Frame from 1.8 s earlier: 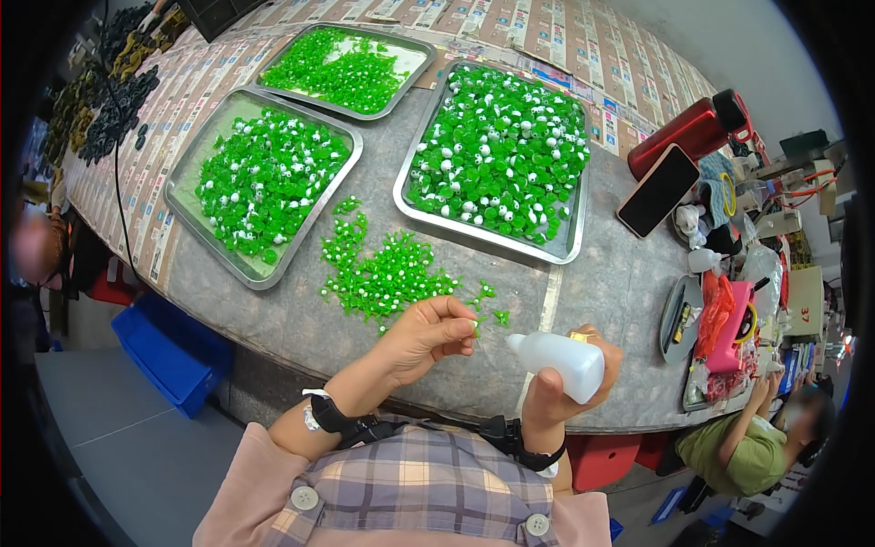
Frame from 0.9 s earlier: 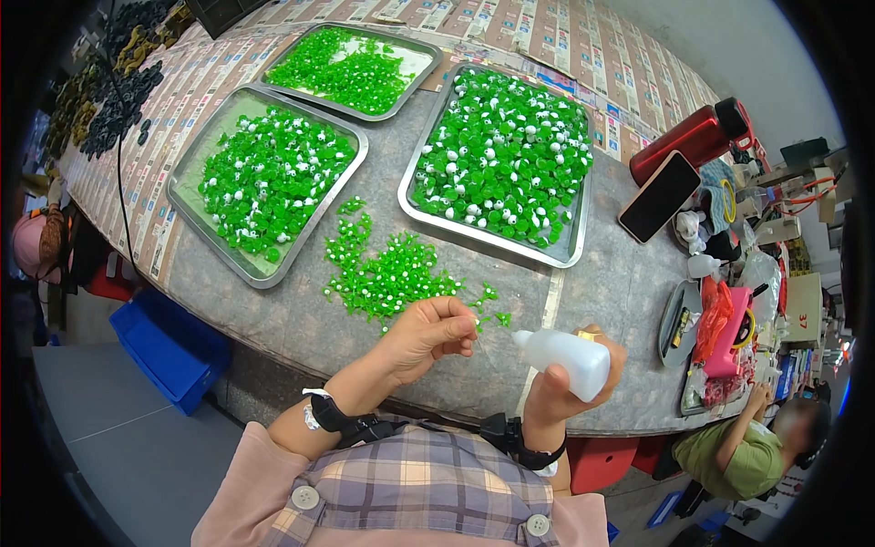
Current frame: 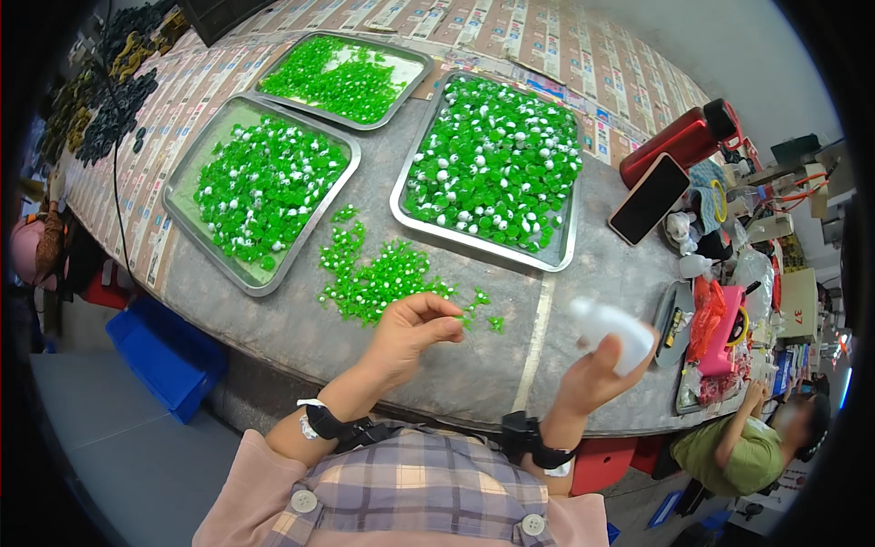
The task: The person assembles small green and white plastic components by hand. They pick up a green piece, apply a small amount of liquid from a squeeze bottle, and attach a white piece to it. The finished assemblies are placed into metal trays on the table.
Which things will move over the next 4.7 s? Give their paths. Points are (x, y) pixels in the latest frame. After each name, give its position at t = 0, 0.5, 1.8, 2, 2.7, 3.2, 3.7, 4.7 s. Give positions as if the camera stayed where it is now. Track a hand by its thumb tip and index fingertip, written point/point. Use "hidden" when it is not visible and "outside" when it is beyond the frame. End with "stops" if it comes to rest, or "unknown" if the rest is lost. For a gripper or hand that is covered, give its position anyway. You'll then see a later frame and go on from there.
translucent white squeeze bottle: (612, 332) (627, 298) stops
small green plastic piece: (463, 320) (442, 303) (468, 318) (468, 319) (471, 332) (444, 314) hidden hidden
white and green round plastic piece: hidden hidden (481, 321) (482, 323) (481, 332) (452, 319) hidden hidden
left hand: (454, 322)/(455, 312) (430, 299)/(431, 293) (458, 318)/(460, 312) (459, 321)/(461, 314) (466, 337)/(464, 328) (428, 317)/(425, 306) (393, 276)/(395, 265) (475, 334)/(488, 315)
right hand: (610, 335)/(625, 324) (640, 299)/(662, 293) (487, 332)/(492, 315) (487, 333)/(492, 317) (490, 338)/(488, 313) (489, 323)/(484, 309) (495, 328)/(502, 313) (494, 325)/(502, 303)

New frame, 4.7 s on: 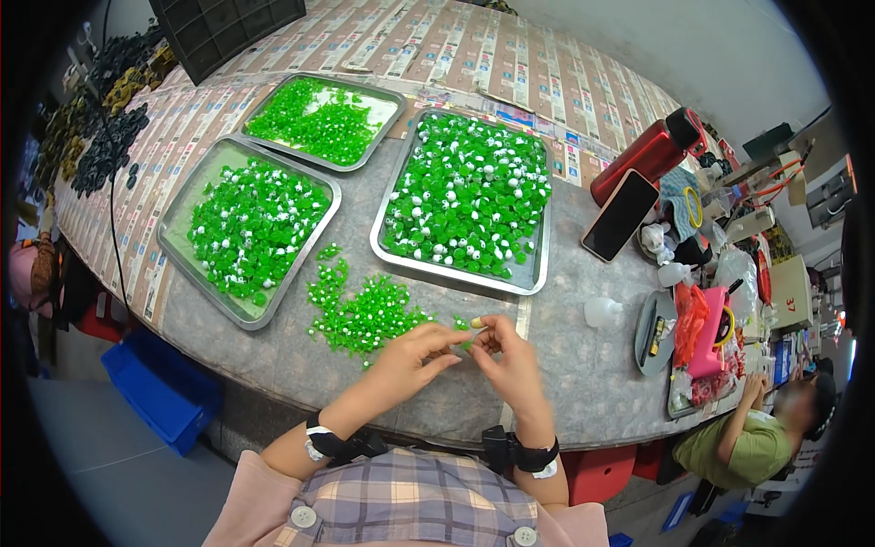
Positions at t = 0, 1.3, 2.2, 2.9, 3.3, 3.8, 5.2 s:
translucent white squeeze bottle: (602, 313) (602, 313) (592, 323) (586, 387) (553, 394) (545, 389) (577, 372)
small green plastic piece: (466, 345) (453, 349) (450, 356) (468, 366) (466, 364) (466, 364) (461, 360)
left hand: (456, 358)/(467, 339) (446, 348)/(449, 342) (439, 352)/(443, 345) (460, 363)/(460, 360) (456, 362)/(457, 361) (456, 361)/(457, 361) (450, 359)/(449, 351)
right hand: (474, 348)/(480, 327) (528, 336)/(541, 320) (582, 326)/(591, 319) (570, 406)/(603, 369) (522, 412)/(571, 376) (511, 407)/(562, 370) (571, 373)/(596, 355)

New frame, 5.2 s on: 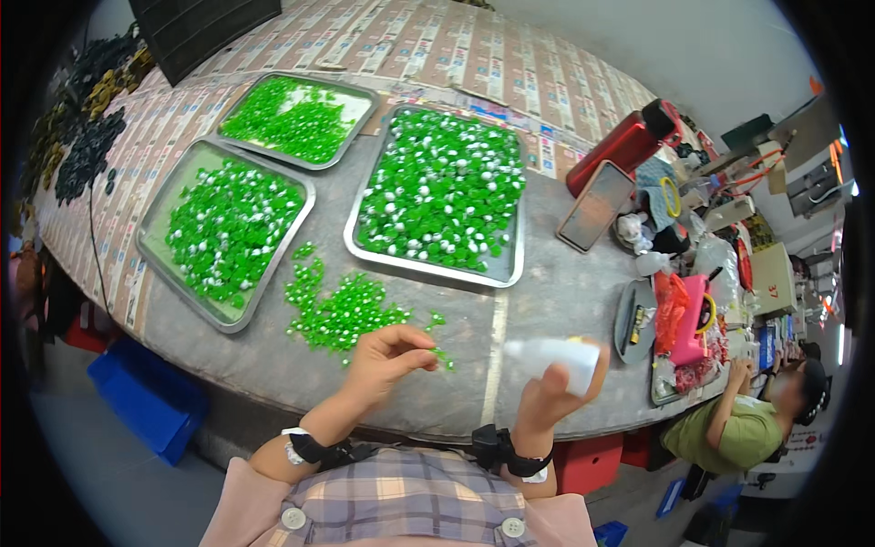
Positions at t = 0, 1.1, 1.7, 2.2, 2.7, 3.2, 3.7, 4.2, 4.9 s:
translucent white squeeze bottle: (556, 362) (583, 312) (583, 312) (583, 312) (583, 312) (583, 312) (583, 312) (583, 312) (518, 336)
small green plastic piece: (439, 354) (404, 335) (424, 335) (431, 343) (434, 358) (297, 268) hidden hidden hidden
white and green round plastic piece: hidden (507, 250) (431, 342) (444, 348) (443, 358) (305, 268) hidden hidden hidden
small green plastic piece: (448, 365) (448, 365) (448, 365) (448, 365) (448, 365) (448, 365) (432, 362) (417, 357) (438, 357)
left hand: (428, 353)/(426, 346) (392, 331)/(393, 324) (411, 337)/(414, 329) (418, 345)/(421, 340) (428, 362)/(426, 355) (302, 287)/(294, 275) (420, 365)/(431, 350) (422, 366)/(426, 355) (431, 354)/(442, 351)
right hand: (550, 364)/(575, 344) (504, 258)/(509, 246) (433, 354)/(434, 336) (449, 355)/(453, 338) (449, 364)/(444, 343) (459, 364)/(468, 350) (434, 369)/(436, 363) (537, 339)/(539, 337) (503, 347)/(509, 325)

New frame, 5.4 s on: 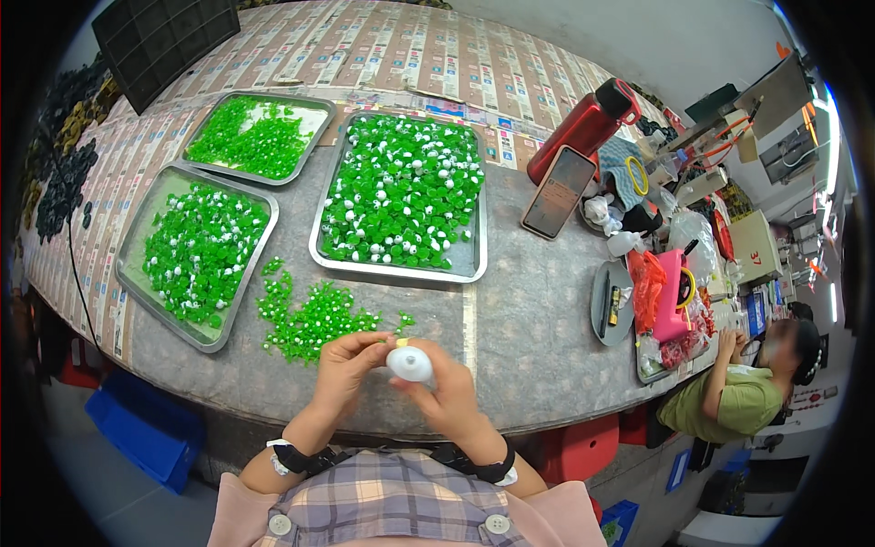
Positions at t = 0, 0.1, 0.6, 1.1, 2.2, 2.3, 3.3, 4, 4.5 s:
translucent white squeeze bottle: (410, 364) (441, 354) (549, 352) (498, 377) (484, 367) (493, 371) (533, 297) (538, 296) (540, 296)
small green plastic piece: (395, 348) (392, 346) (402, 351) (408, 357) (409, 353) (407, 350) (352, 286) (384, 306) (386, 328)
left hand: (383, 345)/(389, 337) (383, 348)/(388, 340) (388, 344)/(393, 338) (394, 354)/(397, 352) (392, 349)/(396, 350) (391, 348)/(393, 347) (341, 289)/(342, 281) (370, 304)/(372, 299) (374, 320)/(375, 316)
right hand: (394, 379)/(408, 344) (421, 369)/(440, 332) (544, 372)/(572, 332) (483, 404)/(525, 358) (469, 391)/(514, 349) (479, 396)/(516, 352) (529, 306)/(549, 293) (469, 269)/(474, 259) (408, 289)/(407, 279)

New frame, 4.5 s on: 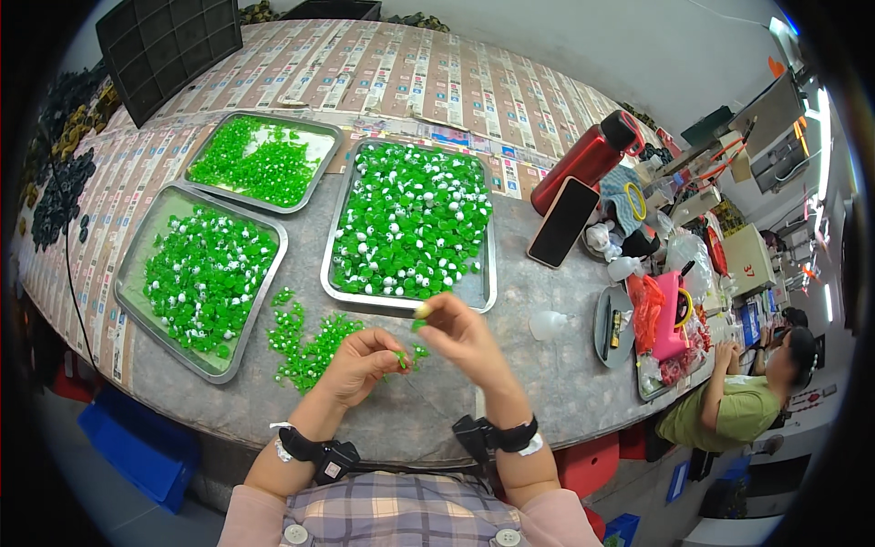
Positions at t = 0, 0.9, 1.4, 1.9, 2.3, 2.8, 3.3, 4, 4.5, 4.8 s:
small green plastic piece: (402, 360) (370, 347) (390, 350) (413, 374) (411, 377) (412, 383) (416, 387) hidden hidden hidden
white and green round plastic piece: (418, 323) (403, 352) (409, 352) (426, 374) (421, 376) (421, 380) (423, 384) hidden hidden hidden
small green plastic piece: hidden hidden hidden hidden hidden hidden hidden (423, 350) (419, 367) (413, 377)
left hand: (393, 353)/(393, 349) (366, 346)/(366, 340) (384, 348)/(381, 345) (401, 374)/(402, 371) (405, 380)/(403, 375) (407, 384)/(405, 379) (412, 394)/(407, 387) (268, 317)/(259, 298) (401, 380)/(401, 363) (407, 381)/(405, 373)
right hand: (426, 322)/(424, 312) (408, 366)/(406, 343) (415, 362)/(416, 345) (432, 381)/(435, 365) (428, 383)/(428, 369) (427, 387)/(427, 369) (430, 387)/(423, 373) (442, 357)/(444, 345) (420, 369)/(423, 360) (421, 380)/(421, 370)

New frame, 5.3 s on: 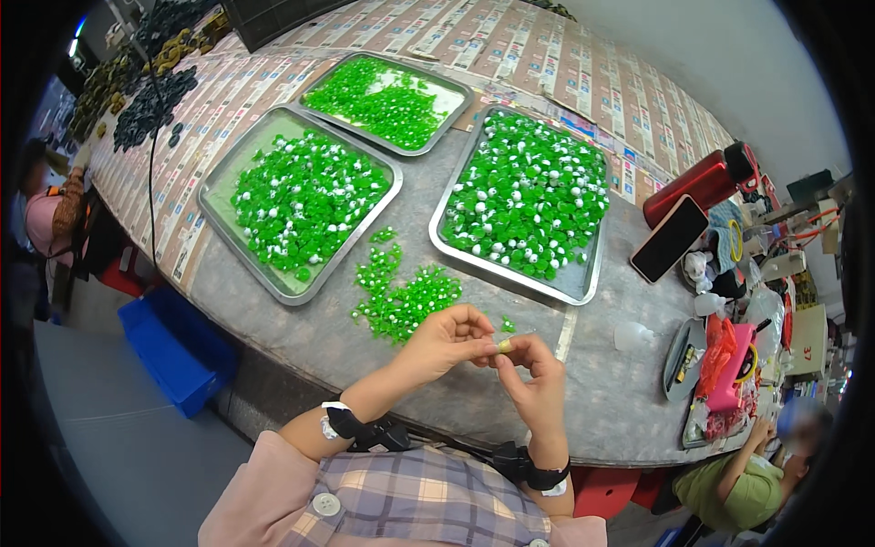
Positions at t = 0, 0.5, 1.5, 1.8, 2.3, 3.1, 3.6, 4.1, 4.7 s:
translucent white squeeze bottle: (633, 338) (633, 338) (646, 368) (590, 390) (576, 387) (588, 391) (582, 387) (638, 344) (643, 342)
small green plastic piece: (495, 347) (507, 345) (491, 348) (493, 350) (494, 351) (495, 348) (495, 348) (487, 337) (474, 338)
left hand: (493, 341)/(491, 330) (495, 342)/(506, 338) (482, 344)/(487, 340) (484, 349)/(487, 347) (486, 348)/(488, 348) (486, 351)/(489, 343) (486, 351)/(489, 341) (476, 337)/(480, 329) (465, 337)/(469, 330)
right hand: (500, 358)/(505, 349) (505, 352)/(514, 344) (639, 383)/(654, 353) (581, 413)/(609, 377) (552, 402)/(593, 372) (575, 404)/(605, 379) (577, 390)/(608, 373) (640, 341)/(658, 332) (588, 269)/(595, 250)

